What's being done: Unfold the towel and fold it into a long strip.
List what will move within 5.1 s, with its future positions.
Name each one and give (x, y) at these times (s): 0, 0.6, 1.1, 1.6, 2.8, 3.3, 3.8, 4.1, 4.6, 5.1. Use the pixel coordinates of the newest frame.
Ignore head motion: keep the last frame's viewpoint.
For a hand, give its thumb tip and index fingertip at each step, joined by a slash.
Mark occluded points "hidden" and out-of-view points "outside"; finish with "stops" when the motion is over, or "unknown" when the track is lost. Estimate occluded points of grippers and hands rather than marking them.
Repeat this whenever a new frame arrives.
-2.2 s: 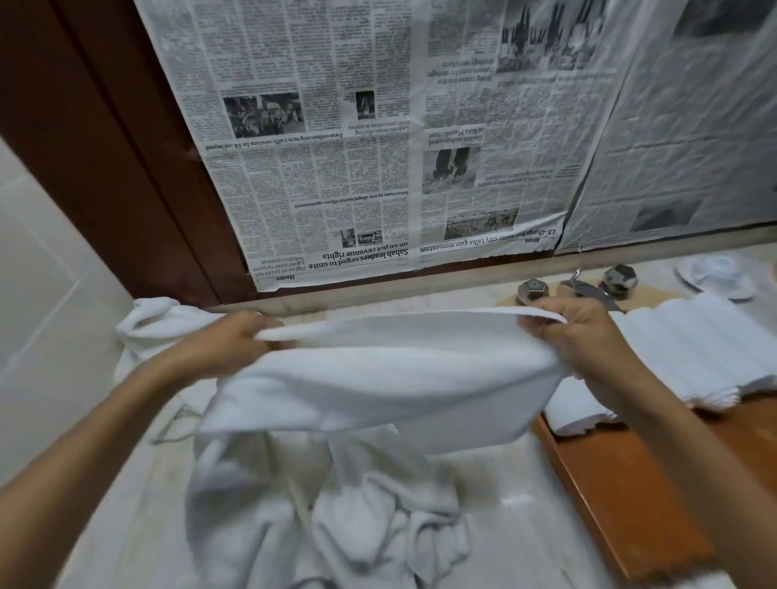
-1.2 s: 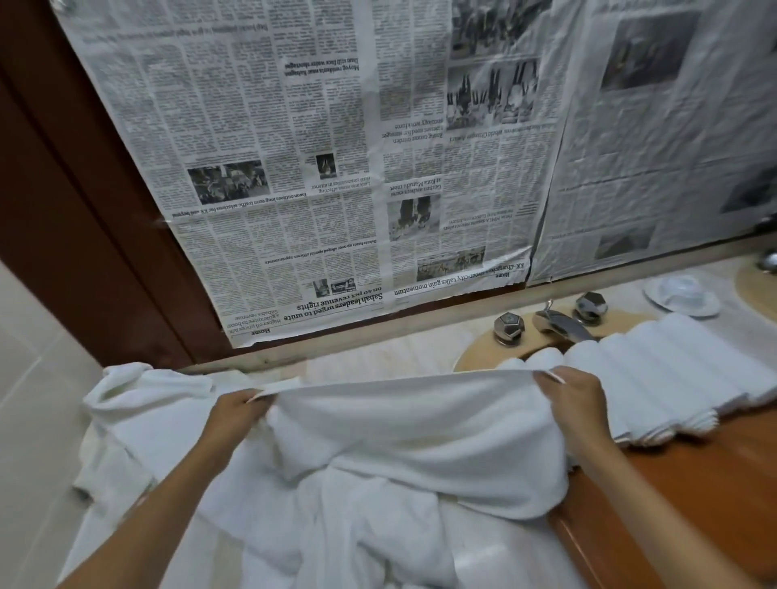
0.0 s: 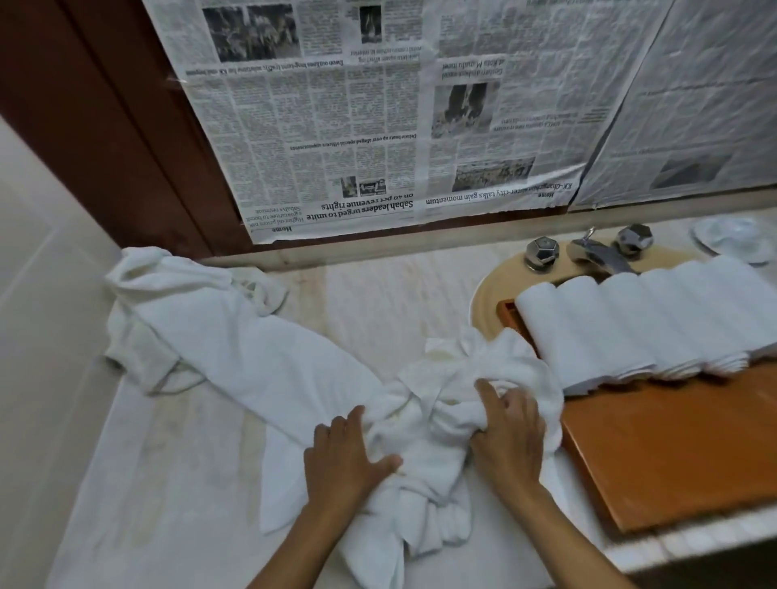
white hand towel with a yellow stain: (480, 383) (447, 393) (431, 389) (426, 389) (383, 459) (323, 453) (397, 409) (423, 428) (392, 441) (375, 426)
bunch of crumpled white towels: (316, 395) (272, 409) (164, 321) (145, 310) (160, 309) stops
left hand: (400, 452)/(358, 403) (305, 463)/(306, 436) (122, 302)/(126, 270) (208, 326)/(178, 292) (299, 412)/(307, 424) (205, 358)/(175, 373) (348, 196)/(347, 160) (397, 406)/(380, 386) (381, 510)/(373, 467) (350, 408)/(352, 413)
right hand: (483, 434)/(475, 388) (444, 447)/(442, 393) (432, 437)/(438, 398) (430, 448)/(435, 404) (426, 445)/(410, 396) (447, 381)/(493, 395) (470, 394)/(488, 423) (513, 471)/(525, 485) (457, 458)/(474, 440) (402, 381)/(407, 360)

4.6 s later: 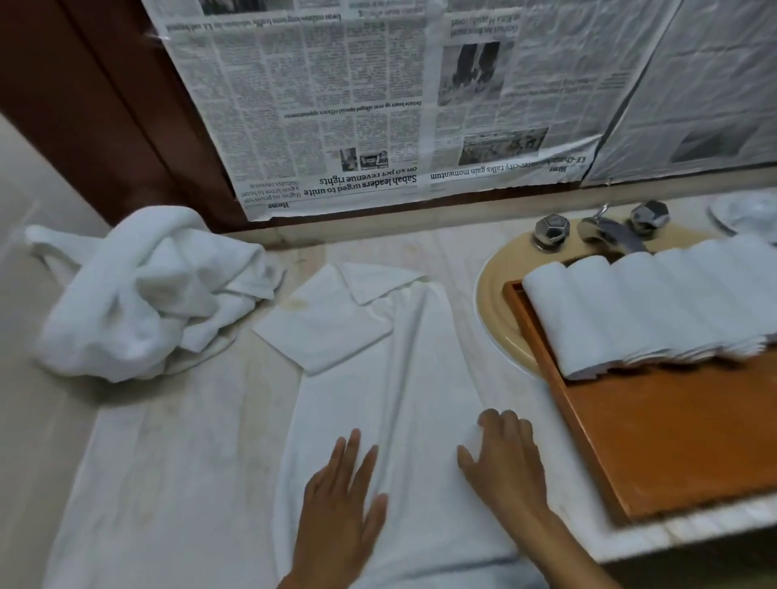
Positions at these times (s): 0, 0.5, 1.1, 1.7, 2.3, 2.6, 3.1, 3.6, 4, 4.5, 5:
white hand towel with a yellow stain: (395, 425) (377, 410) (366, 369) (385, 421) (395, 373) (377, 338) (378, 350) (376, 373) (385, 390) (381, 397) (385, 380)
left hand: (383, 494)/(374, 451) (351, 393)/(354, 398) (331, 333)/(313, 318) (313, 398)/(304, 383) (294, 324)/(292, 316) (301, 272)/(285, 250) (353, 325)/(343, 303) (346, 416)/(337, 390) (336, 367)/(317, 340) (339, 477)/(326, 443) (339, 366)/(319, 345)
right hand: (461, 443)/(479, 425) (405, 365)/(410, 343) (372, 309)/(367, 291) (442, 366)/(462, 376) (460, 302)/(463, 311) (448, 252)/(452, 242) (407, 318)/(411, 292) (423, 400)/(441, 369) (428, 367)/(441, 337) (445, 449)/(451, 419) (428, 360)/(437, 334)

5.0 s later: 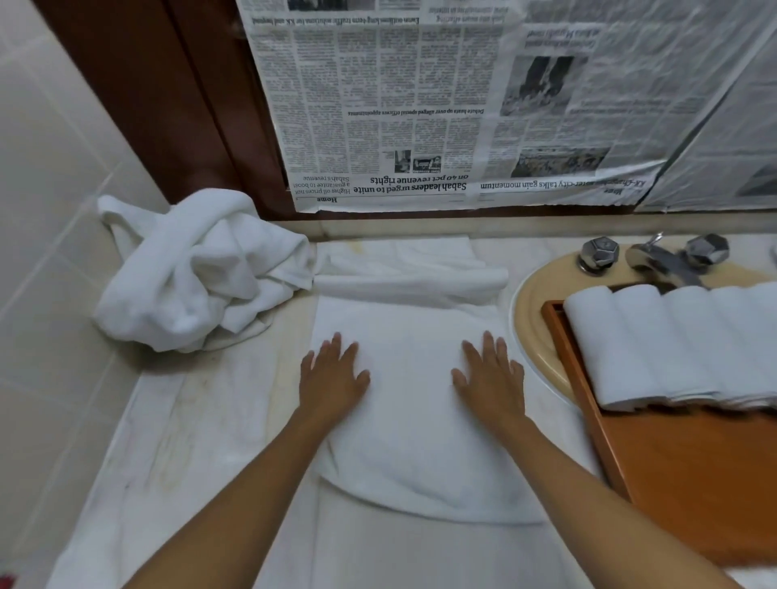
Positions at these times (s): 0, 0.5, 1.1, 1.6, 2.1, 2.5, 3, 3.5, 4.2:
white hand towel with a yellow stain: (413, 383) (413, 381) (403, 362) (398, 394) (397, 378) (404, 339) (400, 343) (402, 347) (399, 374)
left hand: (370, 363)/(351, 339) (300, 463)/(292, 462) (283, 397)/(283, 419) (289, 501)/(282, 514) (301, 424)/(293, 424) (394, 359)/(400, 358) (386, 374)/(402, 375) (389, 401)/(403, 399) (417, 307)/(421, 312)
right hand: (459, 369)/(470, 344) (509, 455)/(534, 443) (505, 425)/(518, 427) (508, 522)/(514, 505) (468, 461)/(473, 469) (406, 379)/(416, 389) (391, 387)/(402, 390) (398, 407)/(408, 413) (416, 334)/(428, 353)

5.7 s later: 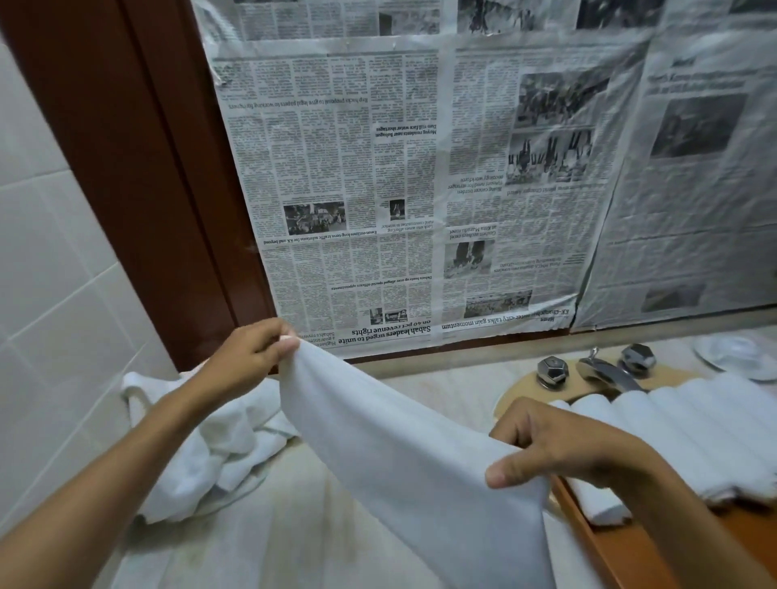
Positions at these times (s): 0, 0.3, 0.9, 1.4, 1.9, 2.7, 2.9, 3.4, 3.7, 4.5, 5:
white hand towel with a yellow stain: (431, 474) (460, 508) (473, 561) outside outside (472, 569) (465, 555) (462, 543) (464, 546) (467, 554) (464, 553)
left hand: (298, 341)/(294, 352) (304, 357)/(298, 374) (312, 408)/(315, 421) (335, 477)/(335, 487) (375, 473)/(368, 492) (434, 418)/(423, 402) (441, 471)/(428, 451) (439, 476)/(428, 451) (439, 476)/(429, 450) (434, 446)/(427, 424) (429, 433)/(423, 412)
right hand: (484, 483)/(511, 489) (507, 532)/(538, 547) (546, 538)/(586, 563) outside outside (548, 580)/outside (533, 564)/(542, 577) (480, 500)/(503, 505) (490, 503)/(512, 515) (530, 579)/outside outside

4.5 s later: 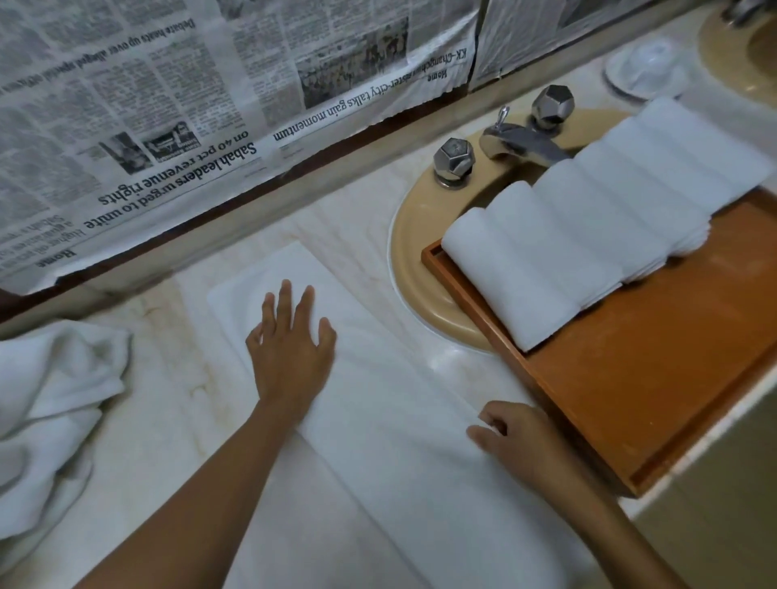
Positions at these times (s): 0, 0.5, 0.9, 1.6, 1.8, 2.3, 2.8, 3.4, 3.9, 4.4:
white hand towel with a yellow stain: (395, 437) (391, 439) (381, 435) (376, 419) (376, 415) (377, 416) (393, 430) (380, 427) (371, 421) (372, 413)
left hand: (323, 323)/(306, 292) (310, 309)/(295, 278) (301, 301)/(287, 272) (289, 292)/(276, 263) (286, 288)/(272, 260) (285, 287)/(271, 258) (392, 368)/(373, 328) (352, 313)/(337, 281) (341, 302)/(325, 271) (340, 301)/(324, 269)
right hand: (466, 430)/(500, 441) (470, 449)/(517, 455) (461, 476)/(515, 489) (463, 442)/(515, 463) (482, 433)/(516, 457) (492, 427)/(517, 464) (488, 433)/(513, 466) (492, 524)/(497, 527) (515, 520)/(561, 539) (567, 555)/(568, 571)

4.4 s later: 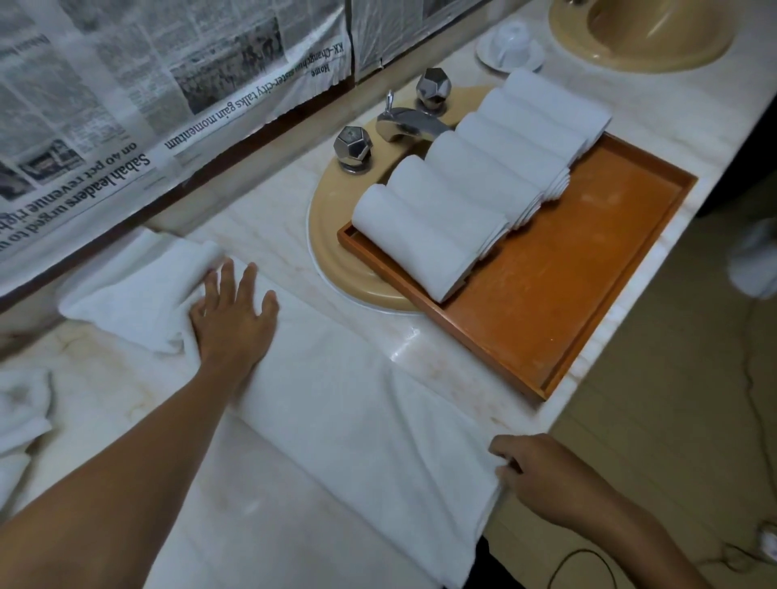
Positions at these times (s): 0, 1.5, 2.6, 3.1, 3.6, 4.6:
white hand towel with a yellow stain: (316, 389) (318, 419) (255, 441) (209, 400) (196, 372) (188, 370)
left hand: (268, 294)/(248, 269) (269, 396)/(242, 361) (322, 529)/(290, 488) (129, 330)/(127, 309) (160, 306)/(122, 287) (131, 358)/(84, 355)
right hand: (503, 463)/(505, 476) (374, 455)/(381, 392) (325, 484)/(313, 446) (196, 348)/(193, 324) (208, 379)/(198, 333) (161, 320)/(176, 273)

